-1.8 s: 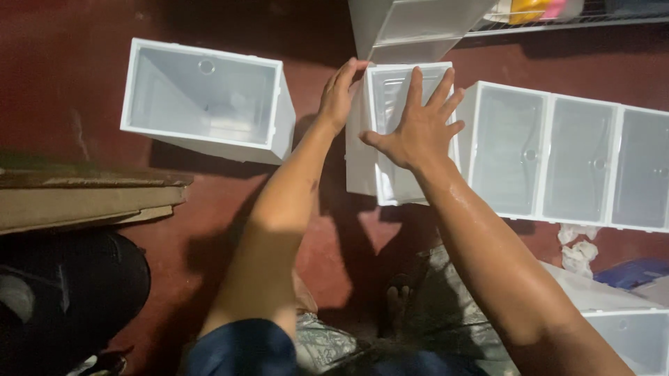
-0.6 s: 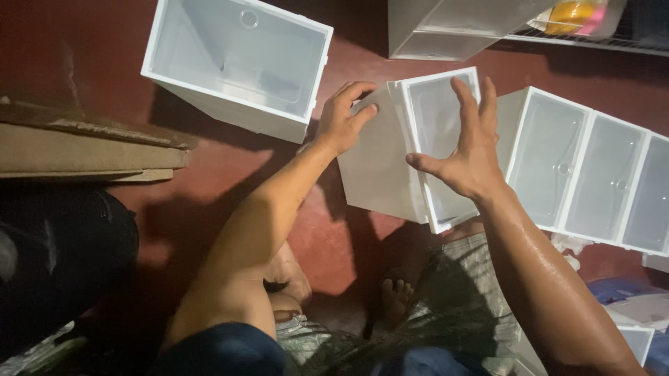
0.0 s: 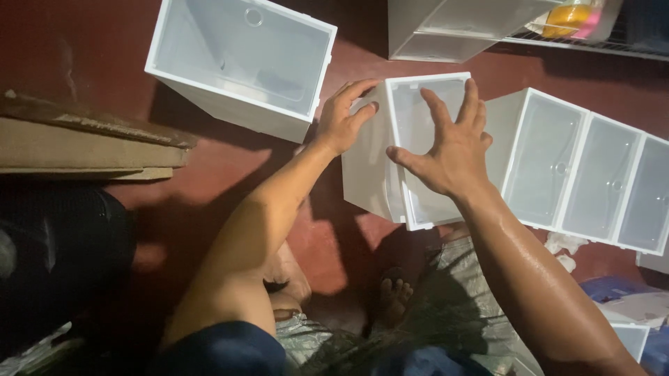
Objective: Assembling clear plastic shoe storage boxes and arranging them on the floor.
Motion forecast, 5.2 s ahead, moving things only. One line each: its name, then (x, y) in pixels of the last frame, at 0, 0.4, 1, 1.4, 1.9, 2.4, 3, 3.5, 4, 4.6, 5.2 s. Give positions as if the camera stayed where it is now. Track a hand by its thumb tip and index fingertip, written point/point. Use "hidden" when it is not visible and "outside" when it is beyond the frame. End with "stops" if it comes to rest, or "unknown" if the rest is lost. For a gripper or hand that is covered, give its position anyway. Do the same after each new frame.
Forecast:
clear plastic shoe box: (402, 151) (408, 156) (414, 151) (415, 152) (413, 152) (406, 157) (410, 145) (415, 142) (413, 114) (416, 89) (428, 83)
clear box door with white frame: (437, 149) (433, 155) (519, 131) (543, 133) (509, 144) (439, 153) (435, 141) (435, 134) (421, 107) (418, 78) (425, 78)
left hand: (374, 107)/(377, 84) (375, 106)/(377, 82) (378, 105)/(378, 80) (380, 105)/(381, 80) (379, 106)/(381, 81) (379, 107)/(384, 78) (393, 92)/(393, 66) (399, 82)/(392, 59) (441, 137)/(451, 97) (445, 153)/(460, 116) (446, 158)/(461, 111)
right hand: (389, 158)/(425, 94) (390, 164)/(426, 97) (518, 130)/(500, 75) (546, 120)/(516, 76) (501, 141)/(490, 87) (399, 161)/(430, 98) (388, 154)/(419, 94) (415, 212)/(421, 171) (430, 180)/(476, 137) (442, 157)/(447, 146) (443, 163)/(448, 161)

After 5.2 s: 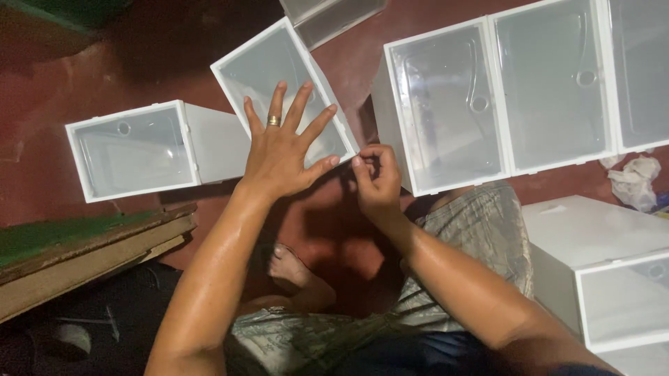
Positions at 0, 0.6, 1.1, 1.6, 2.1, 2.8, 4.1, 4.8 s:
clear plastic shoe box: (291, 104) (289, 105) (281, 110) (291, 111) (288, 108) (290, 115) (301, 94) (305, 93)
clear box door with white frame: (284, 102) (286, 102) (282, 105) (293, 108) (287, 104) (294, 105) (302, 92) (304, 90)
row of three joined clear shoe boxes: (549, 86) (549, 86) (549, 86) (549, 86) (549, 86) (549, 86) (487, 36) (477, 33)
left hand: (341, 161)/(334, 110) (345, 162)/(339, 109) (289, 95)/(253, 51) (282, 74)/(245, 44) (277, 91)/(240, 56) (276, 140)/(260, 126) (347, 83)/(326, 33) (344, 77)/(324, 30)
right hand: (356, 159)/(361, 154) (358, 158)/(360, 154) (329, 142)/(335, 103) (307, 122)/(307, 78) (294, 93)/(293, 54) (314, 90)/(310, 62) (360, 45)/(355, 6) (355, 49)/(356, 3)

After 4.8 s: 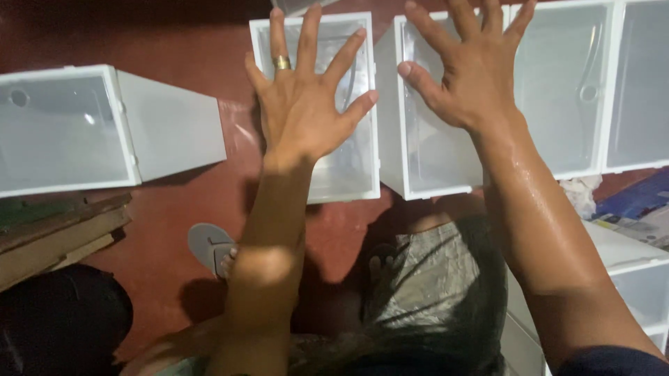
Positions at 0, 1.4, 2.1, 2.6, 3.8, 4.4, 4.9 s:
clear plastic shoe box: (319, 113) (299, 118) (308, 117) (314, 116) (339, 116) (342, 127) (312, 159)
clear box door with white frame: (319, 109) (315, 104) (320, 108) (318, 111) (339, 113) (342, 125) (313, 158)
row of three joined clear shoe boxes: (559, 92) (506, 107) (508, 110) (531, 107) (550, 113) (547, 110) (498, 104)
left hand: (372, 101)/(357, 37) (361, 94)/(341, 29) (370, 99)/(351, 34) (376, 99)/(358, 32) (390, 111)/(373, 43) (398, 116)/(382, 50) (410, 150)/(385, 71)
right hand: (396, 72)/(408, 12) (398, 88)/(404, 39) (376, 87)/(385, 36) (385, 82)/(388, 29) (398, 72)/(401, 26) (415, 77)/(433, 11) (565, 88)/(625, 34)

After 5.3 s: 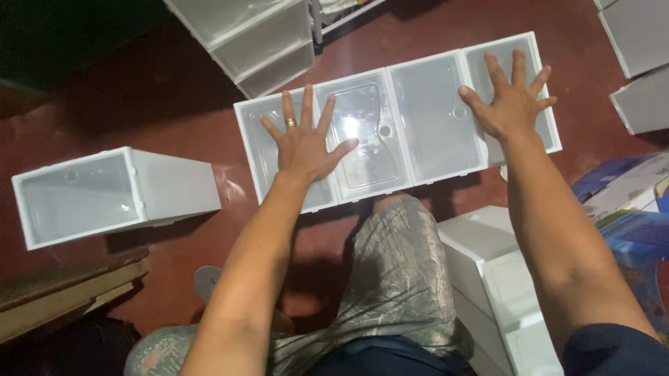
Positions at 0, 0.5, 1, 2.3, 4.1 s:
clear plastic shoe box: (284, 155) (288, 151) (318, 145) (303, 117) (303, 117)
clear box door with white frame: (284, 154) (288, 149) (319, 142) (302, 116) (302, 116)
row of three joined clear shoe boxes: (434, 117) (443, 117) (492, 111) (422, 114) (425, 97)
left hand: (357, 142)/(331, 96) (328, 123)/(293, 85) (331, 119)/(293, 82) (499, 87)/(500, 51) (494, 100)/(478, 48)
right hand: (462, 94)/(491, 56) (470, 95)/(512, 55) (528, 75)/(544, 66) (544, 118)/(540, 122) (502, 126)/(536, 94)

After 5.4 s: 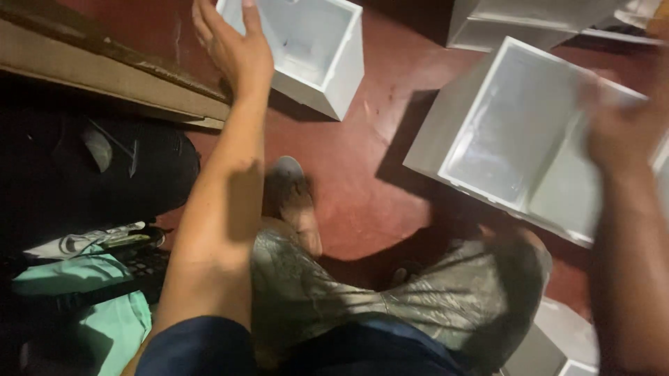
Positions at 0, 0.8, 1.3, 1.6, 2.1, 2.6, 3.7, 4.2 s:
clear plastic shoe box: (491, 127) (491, 127) (486, 113) (496, 107) (490, 102) (484, 99) (488, 105) (483, 101)
clear box door with white frame: (512, 125) (512, 125) (502, 110) (508, 102) (500, 96) (499, 94) (501, 100) (492, 95)
clear plastic shoe box: (298, 47) (343, 55) (367, 40) (393, 32) (396, 39) (390, 35) (391, 54) (396, 43)
left hand: (255, 7)/outside (308, 48)/(283, 63) (394, 76)/(403, 15) (423, 63)/(435, 14) (421, 53)/(434, 7) (420, 50)/(430, 7) (411, 62)/(410, 11) (434, 58)/(437, 13)
right hand: (551, 81)/(610, 31) (404, 36)/(417, 14) (505, 53)/(514, 32) (484, 64)/(513, 26) (480, 58)/(507, 22) (479, 56)/(505, 21) (478, 62)/(506, 29) (467, 60)/(499, 27)

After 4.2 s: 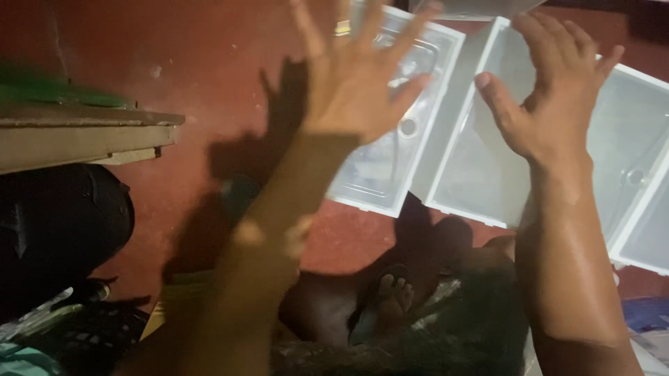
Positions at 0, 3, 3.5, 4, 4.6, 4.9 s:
clear plastic shoe box: (491, 127) (492, 153) (497, 153) (494, 153) (499, 175) (499, 175)
clear box door with white frame: (510, 127) (494, 151) (499, 151) (496, 151) (499, 174) (499, 174)
clear plastic shoe box: (385, 110) (393, 123) (400, 124) (399, 120) (415, 125) (413, 161)
row of three joined clear shoe boxes: (640, 172) (640, 172) (640, 172) (640, 172) (640, 172) (639, 235)
left hand: (425, 79)/(423, 8) (453, 86)/(461, 32) (456, 99)/(469, 43) (464, 97)/(476, 45) (473, 75)/outside (424, 126)/(373, 56)
right hand: (475, 82)/(518, 25) (456, 111)/(489, 61) (462, 107)/(492, 63) (468, 106)/(490, 63) (634, 129)/outside outside

